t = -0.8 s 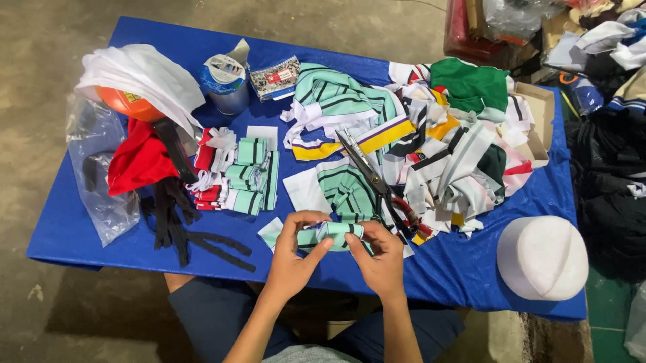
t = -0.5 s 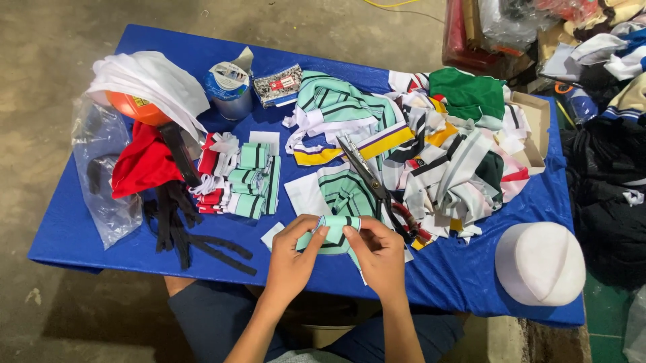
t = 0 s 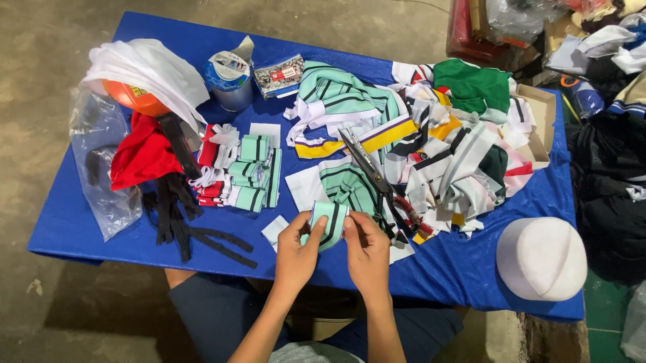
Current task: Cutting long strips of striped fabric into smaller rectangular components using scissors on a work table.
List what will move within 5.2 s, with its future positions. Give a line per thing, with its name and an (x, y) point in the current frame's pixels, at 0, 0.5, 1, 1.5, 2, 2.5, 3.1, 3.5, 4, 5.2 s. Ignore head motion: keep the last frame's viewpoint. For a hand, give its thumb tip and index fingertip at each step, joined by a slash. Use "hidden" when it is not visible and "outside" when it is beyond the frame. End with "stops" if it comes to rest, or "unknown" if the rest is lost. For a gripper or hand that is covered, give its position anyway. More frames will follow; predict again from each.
folded mint-green striped fabric strip: (329, 221) (347, 190) (346, 210) (345, 209) (344, 210) (341, 212) (348, 212) (345, 217) (343, 215) (328, 212)
left hand: (321, 219)/(330, 223) (340, 191)/(344, 192) (336, 209)/(344, 213) (340, 209)/(343, 205) (330, 212)/(335, 207) (335, 208)/(344, 207) (342, 226)/(336, 193) (346, 224)/(336, 198) (340, 215)/(342, 208) (326, 204)/(326, 202)
right hand: (350, 215)/(339, 216) (365, 189)/(364, 183) (361, 205)/(358, 205) (358, 209)/(364, 198) (359, 210)/(365, 207) (351, 215)/(358, 198) (368, 207)/(376, 195) (350, 220)/(349, 210) (353, 213)/(347, 216) (343, 209)/(335, 215)

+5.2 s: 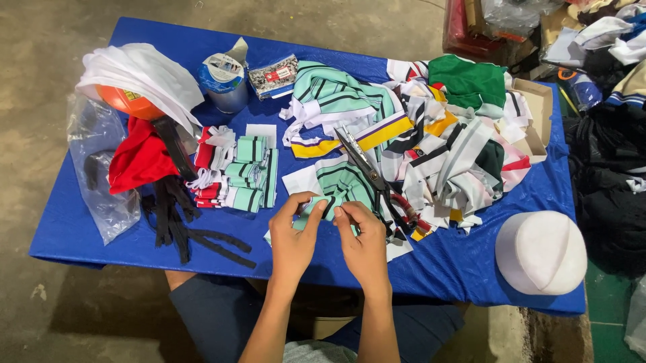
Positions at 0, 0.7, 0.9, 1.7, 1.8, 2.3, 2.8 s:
left hand: (321, 201)/(321, 199) (312, 201)/(311, 200) (314, 201)/(311, 199) (335, 220)/(332, 212) (327, 213)/(329, 211) (311, 203)/(320, 210) (315, 200)/(312, 223)
right hand: (337, 207)/(330, 212) (325, 225)/(323, 213) (327, 218)/(321, 214) (350, 208)/(350, 197) (347, 207)/(348, 196) (328, 221)/(324, 209) (334, 219)/(329, 206)

